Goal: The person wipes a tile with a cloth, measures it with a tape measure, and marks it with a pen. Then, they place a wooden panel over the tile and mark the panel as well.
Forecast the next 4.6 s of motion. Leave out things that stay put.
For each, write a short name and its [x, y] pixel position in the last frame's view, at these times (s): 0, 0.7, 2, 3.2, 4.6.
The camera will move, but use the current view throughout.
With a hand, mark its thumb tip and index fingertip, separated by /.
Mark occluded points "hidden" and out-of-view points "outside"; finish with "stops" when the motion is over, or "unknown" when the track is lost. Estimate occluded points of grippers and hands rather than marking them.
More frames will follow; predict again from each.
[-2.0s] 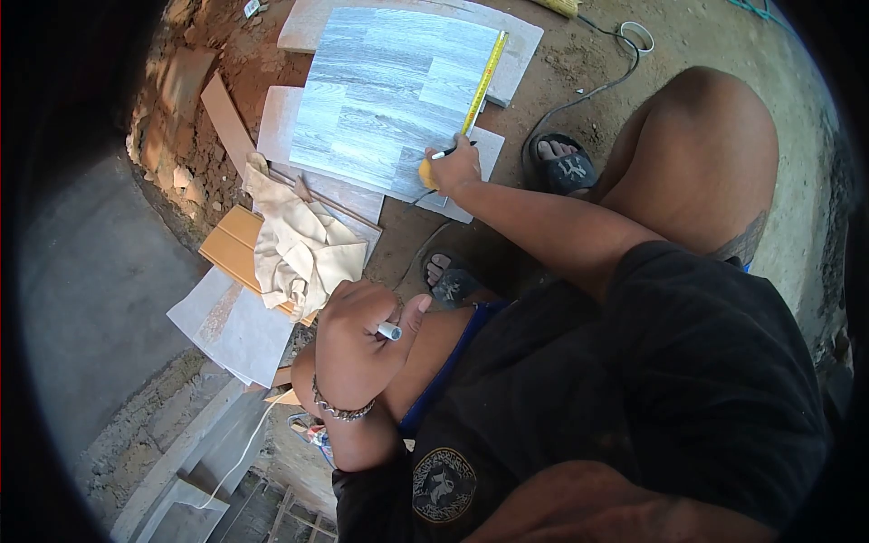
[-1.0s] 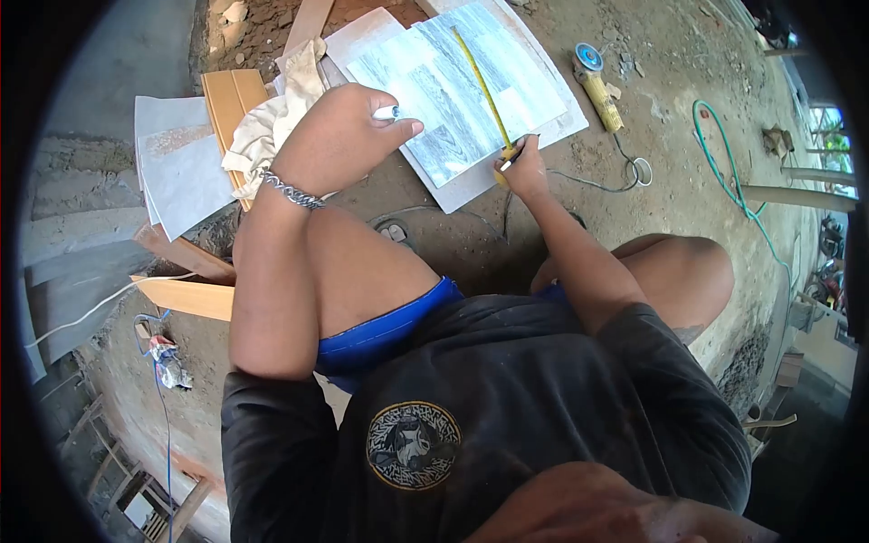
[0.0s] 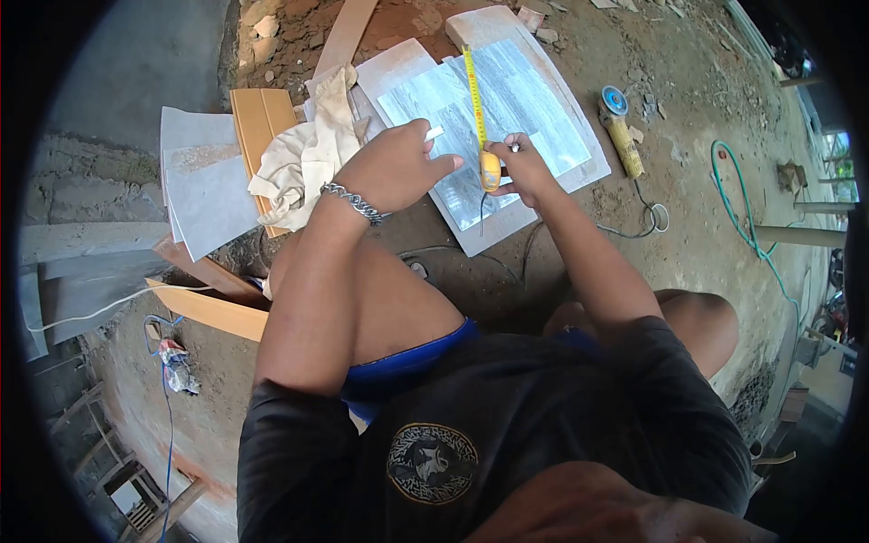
yellow tape measure: [490, 170] [426, 98] [402, 91] [399, 90] [396, 85]
black marker pen: [513, 147] [442, 83] [514, 61] [519, 56] [522, 57]
white pen cap: [433, 133] [488, 202] [381, 85] [371, 78] [364, 80]
left hand: [457, 158]/[417, 153] [495, 228]/[464, 203] [405, 99]/[391, 90] [396, 89]/[387, 78] [388, 94]/[375, 85]
right hand: [484, 146]/[502, 145] [431, 79]/[455, 89] [505, 59]/[510, 55] [519, 51]/[518, 46] [517, 54]/[519, 50]

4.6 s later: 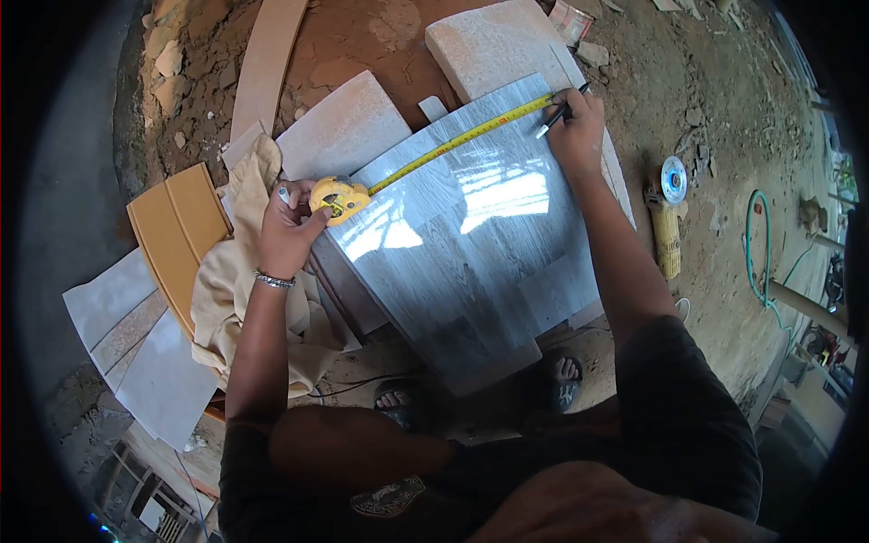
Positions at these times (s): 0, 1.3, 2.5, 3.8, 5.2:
right hand: [552, 107]/[556, 101] [526, 114]/[547, 94] [547, 114]/[546, 96] [549, 109]/[545, 95] [555, 108]/[548, 95]

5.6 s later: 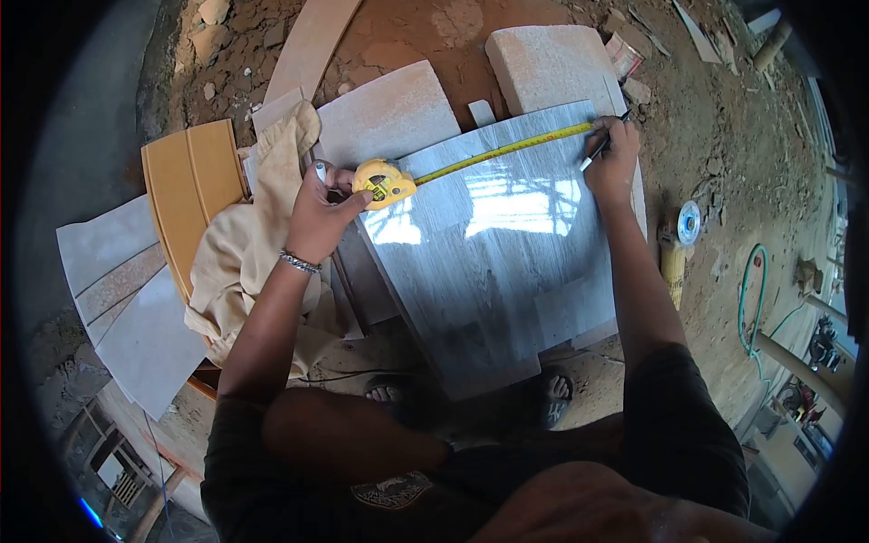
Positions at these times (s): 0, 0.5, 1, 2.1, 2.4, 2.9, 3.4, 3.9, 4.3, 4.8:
yellow tape measure: [382, 183] [382, 184] [382, 182] [400, 186] [395, 181] [388, 169] [392, 178] [390, 171] stops
black marker pen: [600, 147] [600, 146] [603, 146] [540, 124] [610, 134] [620, 178] [585, 162] [525, 114] [515, 116] [512, 108]
white pen cap: [320, 170] [320, 170] [320, 167] [341, 170] [338, 163] [348, 177] [337, 170] [332, 157] stops
left hand: [367, 194]/[338, 184] [367, 193]/[339, 183] [366, 188]/[341, 182] [384, 194]/[358, 183] [384, 192]/[355, 181] [373, 190]/[356, 172] [376, 192]/[353, 174] [373, 178]/[351, 166] stops
right hand: [597, 138]/[597, 125] [599, 135]/[600, 123] [600, 132]/[601, 120] [517, 133]/[515, 130] [567, 130]/[565, 125] [603, 159]/[602, 153] [555, 151]/[556, 144] [503, 127]/[506, 127] [498, 127]/[506, 127] [498, 122]/[506, 125]

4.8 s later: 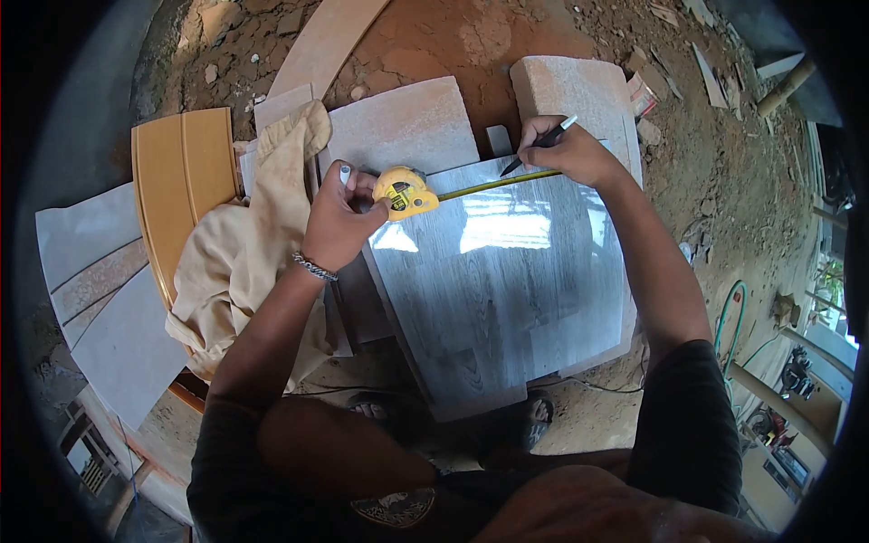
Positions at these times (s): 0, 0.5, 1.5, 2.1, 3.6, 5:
black marker pen: [539, 144] [544, 145] [552, 138] [549, 142] [544, 140] [593, 176]
right hand: [524, 155]/[531, 160] [529, 157]/[539, 158] [534, 150]/[543, 153] [526, 160]/[539, 159] [527, 160]/[541, 160] [579, 177]/[575, 197]

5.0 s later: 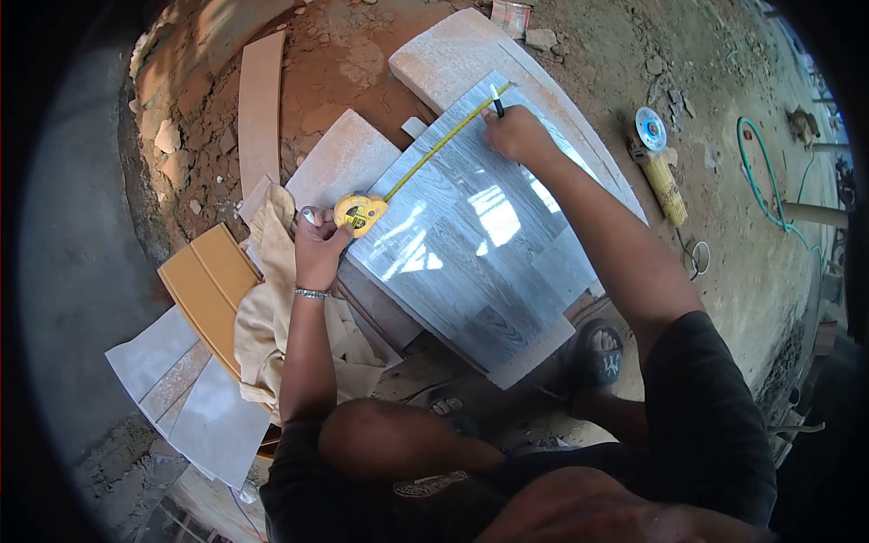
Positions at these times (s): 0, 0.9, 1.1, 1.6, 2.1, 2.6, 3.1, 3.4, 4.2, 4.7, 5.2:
yellow tape measure: [357, 214] [530, 390] [554, 400] [523, 392] [514, 394] [491, 379] [474, 340] [496, 361] [504, 366] [510, 373] [510, 371]
black marker pen: [498, 106] [610, 253] [611, 244] [603, 258] [601, 273] [622, 253] [603, 329] [626, 241] [618, 291] [595, 267] [597, 275]
white pen cap: [308, 216] [485, 352] [508, 353] [480, 354] [474, 358] [455, 340] [435, 316] [453, 340] [439, 347] [450, 367] [451, 366]
left hand: [350, 228]/[325, 218] [493, 375]/[488, 362] [517, 375]/[505, 365] [491, 375]/[490, 356] [488, 380]/[473, 367] [469, 369]/[454, 354] [446, 345]/[433, 323] [471, 366]/[452, 336] [463, 358]/[451, 357] [476, 372]/[460, 375] [476, 371]/[461, 372]
right hand: [483, 114]/[499, 132] [603, 264]/[601, 273] [604, 253]/[602, 263] [593, 263]/[595, 273] [591, 273]/[591, 284] [606, 263]/[617, 275] [609, 322]/[590, 307] [610, 244]/[601, 249] [614, 314]/[607, 296] [586, 278]/[587, 275] [585, 287]/[591, 281]

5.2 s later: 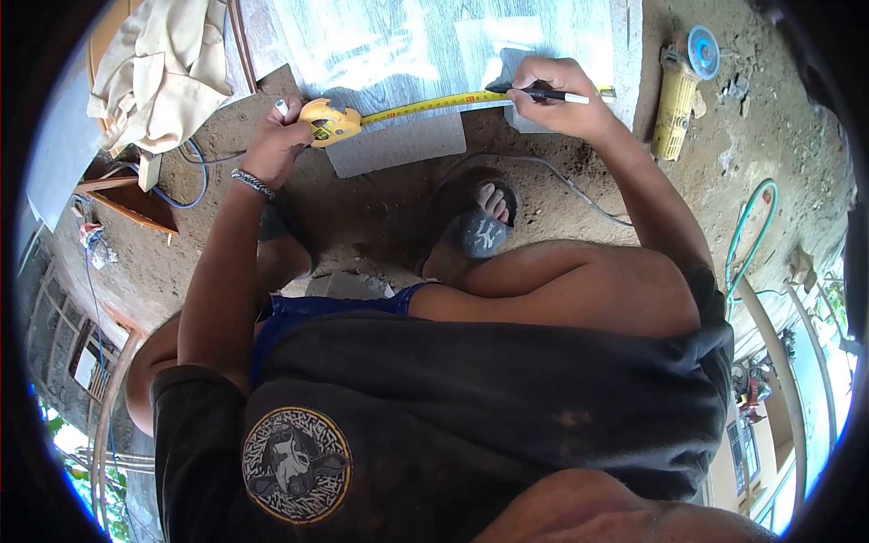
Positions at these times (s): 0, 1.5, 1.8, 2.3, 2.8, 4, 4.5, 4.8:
yellow tape measure: [329, 122] [329, 122] [324, 119] [290, 86] [355, 262] [324, 231] stops
black marker pen: [538, 92] [631, 93] [673, 119] hidden outside [396, 131] [372, 32] [392, 30]
white pen cap: [282, 107] [281, 108] [272, 94] [217, 34] [372, 203] [321, 96] outside outside
left hand: [311, 130]/[291, 120] [312, 130]/[291, 119] [308, 116]/[280, 108] [311, 59]/[263, 53] [368, 241]/[358, 219] [323, 108]/[333, 82] [187, 16]/[256, 25] [93, 76]/[79, 90]
right hand: [513, 96]/[524, 93] [608, 94]/[619, 72] [644, 112]/[657, 91] unknown

